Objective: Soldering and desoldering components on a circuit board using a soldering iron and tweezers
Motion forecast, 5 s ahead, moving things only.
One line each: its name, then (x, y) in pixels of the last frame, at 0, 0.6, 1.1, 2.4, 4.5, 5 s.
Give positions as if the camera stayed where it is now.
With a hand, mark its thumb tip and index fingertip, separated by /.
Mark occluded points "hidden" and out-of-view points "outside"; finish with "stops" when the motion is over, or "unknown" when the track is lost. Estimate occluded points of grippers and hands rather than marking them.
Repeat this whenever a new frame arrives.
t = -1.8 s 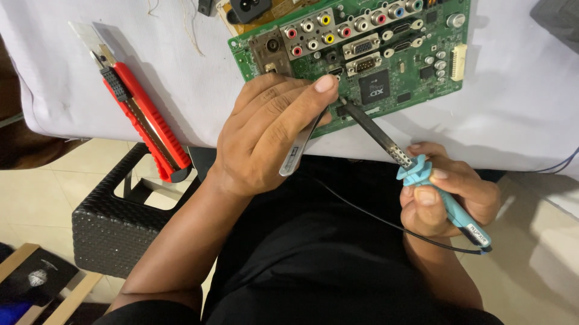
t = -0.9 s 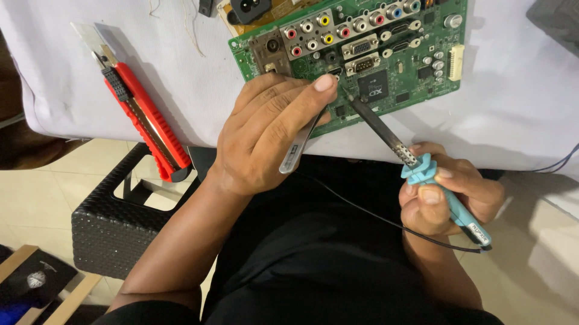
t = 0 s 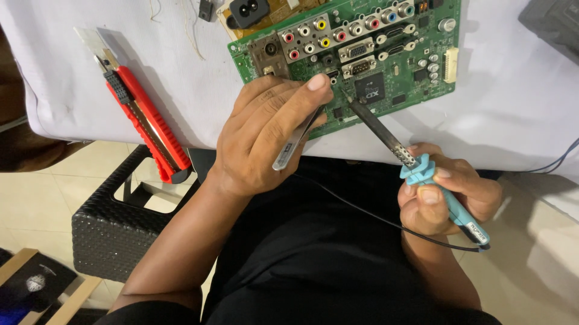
light blue soldering iron: (416, 168) (416, 168) (425, 165) (433, 156) (436, 175) (444, 175)
metal tweezers: (298, 136) (294, 134) (172, 85) (239, 121) (269, 135) (269, 135)
left hand: (320, 111)/(316, 84) (320, 115)/(313, 84) (225, 99)/(175, 44) (276, 119)/(263, 116) (305, 107)/(290, 117) (303, 108)/(287, 117)
right hand: (435, 186)/(439, 175) (435, 184)/(440, 174) (442, 178)/(455, 170) (454, 174)/(457, 162) (446, 190)/(450, 187) (443, 197)/(472, 190)

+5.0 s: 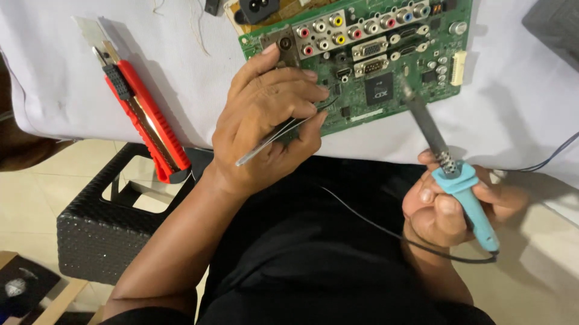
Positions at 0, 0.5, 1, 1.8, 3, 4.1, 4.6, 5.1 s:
light blue soldering iron: (451, 173) (432, 171) (421, 171) (412, 169) stops
right hand: (451, 195)/(479, 188) (455, 187)/(429, 173) (424, 189)/(451, 181) (419, 192)/(435, 177) (418, 186)/(430, 177) stops

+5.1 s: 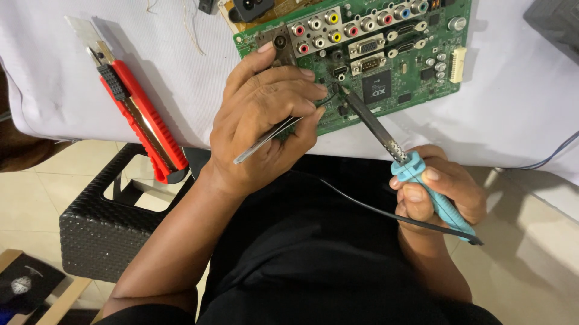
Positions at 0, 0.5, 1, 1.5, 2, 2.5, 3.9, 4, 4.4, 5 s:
light blue soldering iron: (407, 164) (409, 165) (411, 170) (410, 169) (408, 169) (408, 170) (530, 283) (526, 292) (524, 300) (480, 221)
metal tweezers: (280, 128) (281, 128) (280, 129) (280, 128) (280, 129) (280, 129) (282, 122) (283, 120) (270, 113) (246, 113)
left hand: (314, 99)/(304, 111) (313, 99)/(305, 111) (313, 98)/(305, 111) (313, 98)/(305, 111) (313, 97)/(305, 112) (312, 98)/(304, 112) (316, 112)/(305, 116) (317, 113)/(308, 115) (309, 113)/(298, 103) (294, 112)/(286, 100)
right hand: (415, 185)/(429, 175) (421, 188)/(432, 175) (421, 193)/(433, 182) (422, 191)/(431, 181) (421, 190)/(432, 183) (421, 191)/(429, 183) outside/(542, 309) outside/(542, 318) outside/(538, 324) (487, 248)/(501, 242)

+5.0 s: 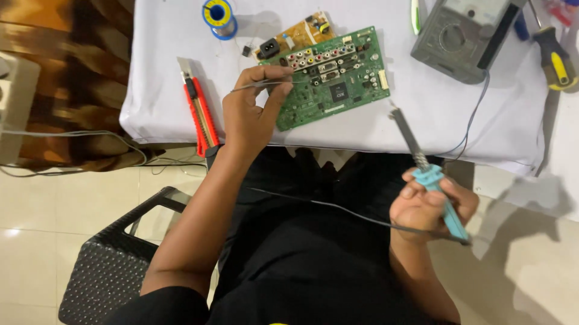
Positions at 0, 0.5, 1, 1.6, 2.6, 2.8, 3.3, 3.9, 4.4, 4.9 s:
light blue soldering iron: (426, 173) (386, 148) (371, 140) stops
metal tweezers: (263, 84) (270, 100) (274, 111) stops
left hand: (289, 85)/(284, 76) (300, 92)/(287, 92) (299, 90)/(289, 93) stops
right hand: (437, 193)/(445, 188) (391, 157)/(402, 154) (380, 149)/(384, 147) stops

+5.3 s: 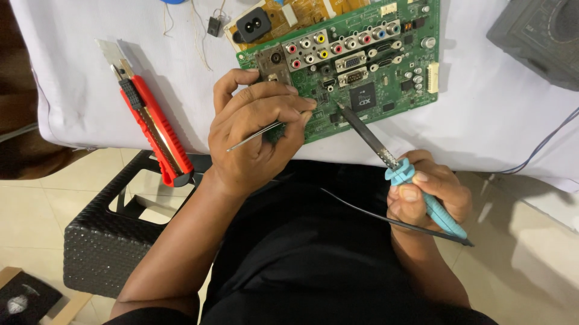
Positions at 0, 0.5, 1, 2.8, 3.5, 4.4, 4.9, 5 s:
light blue soldering iron: (399, 171) (399, 170) (405, 167) hidden (479, 245) (450, 196) (436, 176) (437, 175)
metal tweezers: (267, 130) (265, 131) (249, 117) (200, 10) stops
blue and yellow solder wire spool: (174, 1) (174, 1) (174, 1) hidden (360, 249) (344, 203) (338, 198) (337, 194)
left hand: (306, 103)/(292, 118) (303, 107)/(292, 120) (279, 111)/(267, 100) outside (373, 293)/(391, 247) (365, 235)/(373, 214) (364, 211)/(371, 196) (356, 210)/(368, 180)

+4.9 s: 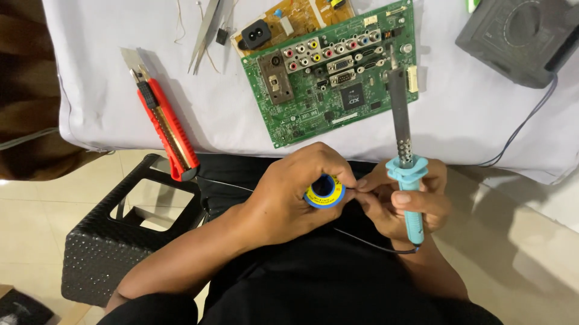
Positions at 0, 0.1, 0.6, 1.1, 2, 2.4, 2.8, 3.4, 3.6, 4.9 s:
light blue soldering iron: (406, 166) (409, 166) (434, 149) (392, 167) (386, 160) stops
blue and yellow solder wire spool: (324, 190) (323, 185) (270, 145) (271, 144) (277, 146) (276, 146) (270, 145) (276, 146) stops
left hand: (345, 197)/(349, 181) (338, 195)/(346, 167) (317, 144)/(286, 111) (301, 121)/(276, 111) (305, 120)/(286, 116) (305, 120)/(285, 119) (303, 118)/(282, 119) (306, 119)/(287, 119) (306, 120)/(287, 120) (306, 119)/(284, 110)
right hand: (368, 196)/(387, 189) (398, 197)/(385, 178) (402, 178)/(426, 178) (406, 186)/(407, 170) (402, 176)/(405, 167) stops

